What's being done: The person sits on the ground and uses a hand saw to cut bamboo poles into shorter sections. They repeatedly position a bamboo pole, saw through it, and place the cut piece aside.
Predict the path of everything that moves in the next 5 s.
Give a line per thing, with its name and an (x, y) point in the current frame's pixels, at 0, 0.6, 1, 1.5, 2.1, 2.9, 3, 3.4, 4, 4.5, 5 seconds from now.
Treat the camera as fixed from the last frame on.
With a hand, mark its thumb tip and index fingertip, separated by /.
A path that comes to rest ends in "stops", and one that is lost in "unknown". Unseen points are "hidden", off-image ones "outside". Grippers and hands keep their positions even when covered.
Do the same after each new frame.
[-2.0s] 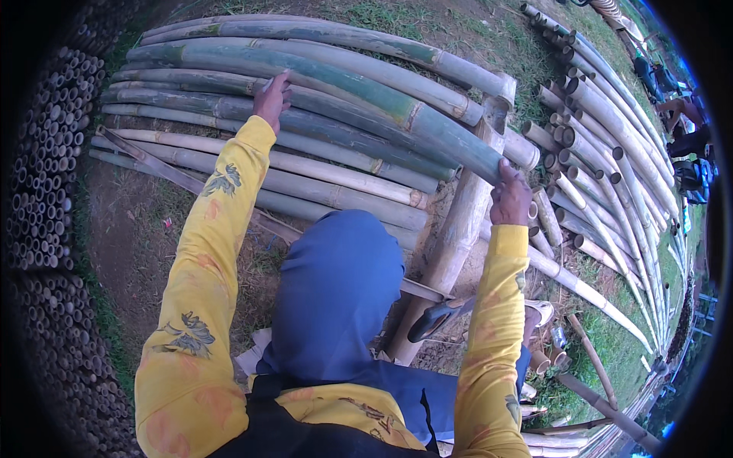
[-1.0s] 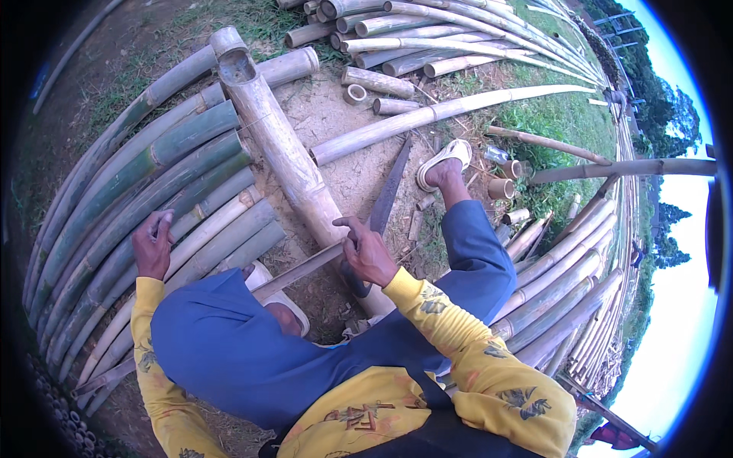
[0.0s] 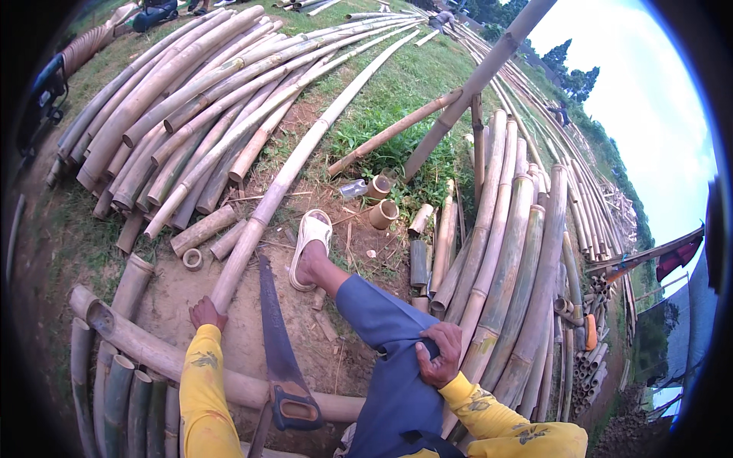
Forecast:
long pale bamboo pole: (305, 150) (277, 153) (201, 301) (205, 343) (234, 258) (170, 367) (173, 383) (191, 407) (211, 367) (191, 392) (192, 415)
thin tan bamboo measuring stick: (259, 441) (259, 441) (259, 441) (259, 441) (259, 441) (259, 441) (259, 441) (259, 441) outside outside outside
left hand: (225, 318)/(206, 303) (187, 352)/(168, 329) outside outside (216, 343)/(186, 328) outside unknown
right hand: (419, 345)/(425, 335) (408, 346)/(412, 328) (402, 342)/(404, 323) (399, 336)/(399, 316) (424, 345)/(431, 327) (403, 328)/(407, 304) (385, 332)/(385, 305) (277, 418)/(257, 410) (264, 417)/(252, 406) (250, 439)/(237, 436) (225, 453)/(210, 443)

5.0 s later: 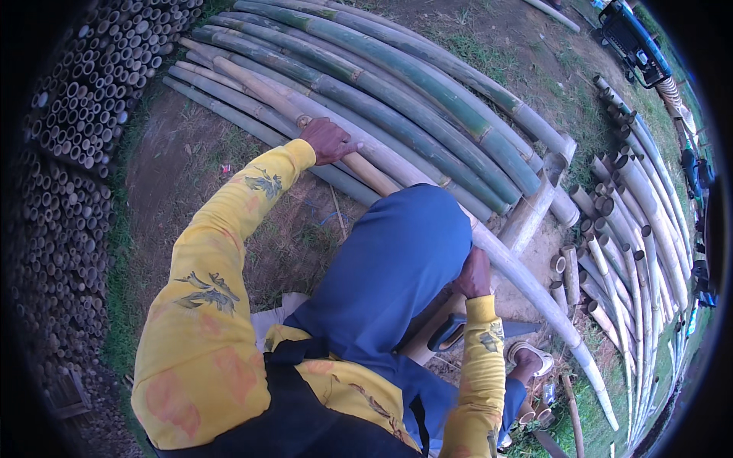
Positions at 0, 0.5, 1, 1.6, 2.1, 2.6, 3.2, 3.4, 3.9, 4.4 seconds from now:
long pale bamboo pole: (475, 231) (503, 260) stops
thin tan bamboo measuring stick: (349, 157) (355, 140) (386, 145) (387, 150) (378, 144) (390, 150) (398, 153) (389, 150) (369, 130) (353, 125)
hand saw with dark handle: (502, 329) (502, 329) (502, 329) (502, 329) (481, 333) (508, 373) (492, 307) (489, 301) (500, 287) (506, 272)
left hand: (361, 146)/(337, 148) (371, 132)/(352, 136) (409, 185)/(419, 151) (418, 205)/(434, 180) (442, 188)/(441, 185) (421, 203)/(436, 181) (423, 204)/(436, 184) (417, 202)/(430, 181) (421, 220)/(431, 198) (419, 225)/(430, 203)
right hand: (445, 255)/(455, 243) (464, 246)/(472, 228) (468, 227)/(475, 207) (465, 235)/(481, 212) (436, 326)/(459, 326) (471, 386)/(476, 386) (447, 348)/(450, 351) (444, 344)/(448, 347) (456, 324)/(460, 326) (456, 312)/(460, 310)

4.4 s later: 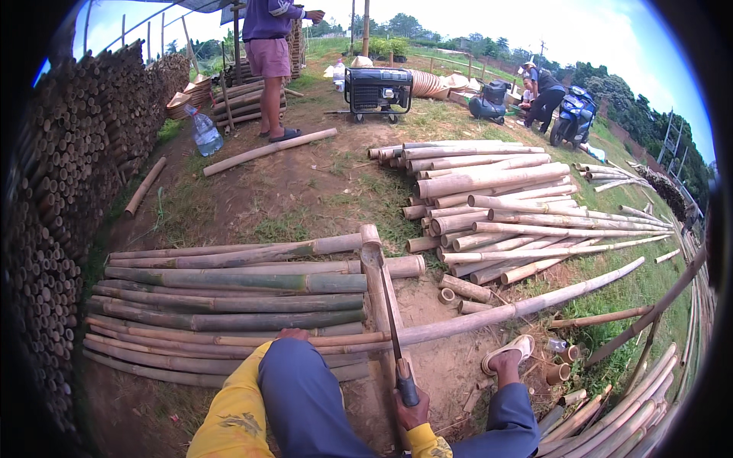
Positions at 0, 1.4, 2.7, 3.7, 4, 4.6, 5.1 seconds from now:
long pale bamboo pole: (392, 339) (392, 339) (386, 341) (393, 342) (394, 338) (417, 334) (422, 332)
thin tan bamboo measuring stick: (229, 340) (253, 343) (257, 336) stops
hand saw with dark handle: (396, 343) (404, 374) (404, 341) (406, 374) (406, 350) (433, 347) (437, 344)
left hand: (325, 371)/(321, 353) (313, 360)/(308, 342) (322, 360)/(316, 334) (322, 360)/(320, 340) (324, 355)/(323, 336) (348, 354)/(344, 337) (351, 351)/(346, 334)
right hand: (394, 395)/(397, 392) (404, 433)/(408, 423) (395, 391)/(398, 385) (407, 428)/(411, 421) (409, 398)/(412, 394) (434, 400)/(436, 395) (439, 394)/(441, 391)

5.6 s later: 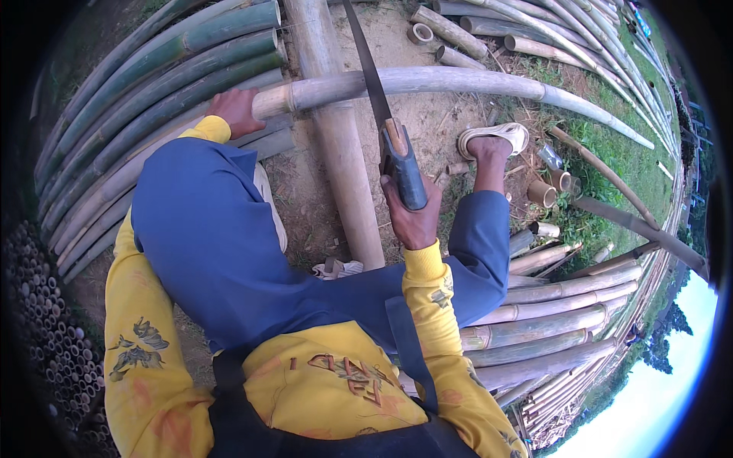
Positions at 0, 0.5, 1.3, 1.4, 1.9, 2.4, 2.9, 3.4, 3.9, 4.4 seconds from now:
long pale bamboo pole: (364, 84) (364, 83) (361, 95) (363, 96) (356, 84) (347, 91) (349, 90) (351, 90) (354, 90) (357, 91)
hand saw with dark handle: (380, 109) (380, 111) (379, 129) (381, 135) (390, 177) (371, 136) (374, 121) (377, 115) (379, 127) (398, 188)
left hand: (258, 123)/(251, 98) (260, 123)/(252, 98) (262, 134)/(254, 106) (263, 137)/(253, 109) (251, 129)/(247, 108) (254, 135)/(248, 109) (259, 133)/(252, 105) (258, 136)/(250, 109) (261, 133)/(253, 106) (266, 133)/(258, 107)
right hand: (380, 187)/(384, 183) (381, 183)/(387, 182) (383, 205)/(390, 196) (389, 204)/(395, 196) (394, 266)/(400, 254) (376, 222)/(384, 216) (373, 205)/(382, 195) (377, 207)/(387, 199) (382, 214)/(389, 202) (402, 287)/(410, 268)

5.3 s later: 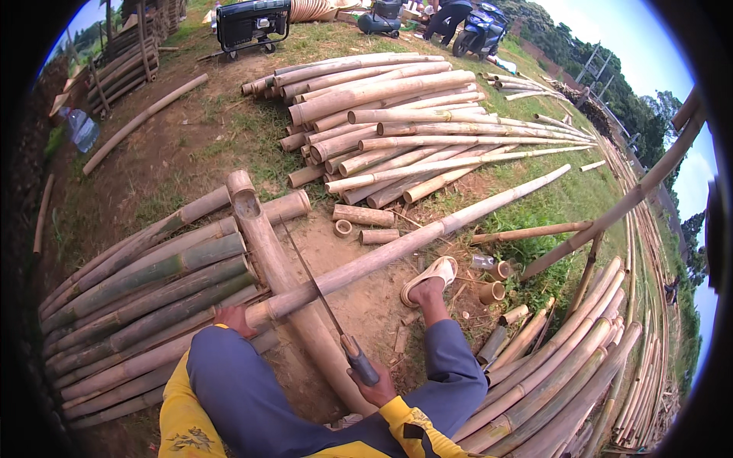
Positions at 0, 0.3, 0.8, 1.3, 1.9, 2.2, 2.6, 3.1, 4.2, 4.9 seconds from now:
long pale bamboo pole: (312, 291) (314, 291) (315, 289) (321, 285) (319, 282) (322, 280) (316, 292) stops
hand saw with dark handle: (332, 316) (335, 313) (348, 334) (343, 324) (338, 321) (337, 312) (342, 328) (341, 324) (341, 322) (365, 366)
right hand: (349, 371)/(353, 362) (355, 368)/(358, 360) (374, 393)/(378, 384) (363, 378)/(368, 370) (356, 371)/(363, 368) (361, 365)/(368, 362) (363, 379)/(365, 371) (363, 373)/(364, 366) (366, 384)/(368, 379) (389, 422)/(389, 414)

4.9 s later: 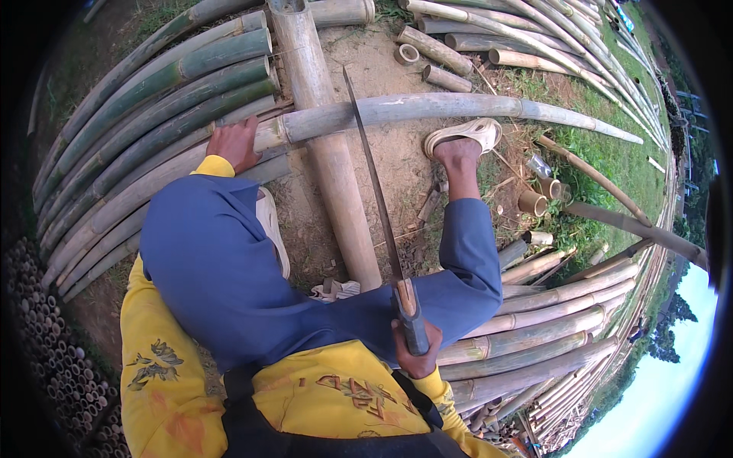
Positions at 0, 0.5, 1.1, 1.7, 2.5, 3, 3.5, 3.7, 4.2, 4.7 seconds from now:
hand saw with dark handle: (388, 235) (393, 244) (375, 169) (376, 182) (383, 240) (364, 143) (385, 241) (370, 149) stops
right hand: (393, 316)/(396, 307) (402, 329)/(405, 316) (377, 239)/(383, 233) (381, 256)/(383, 250) (390, 326)/(395, 318) (360, 203)/(362, 200) (390, 318)/(396, 314) (372, 215)/(376, 215) stops

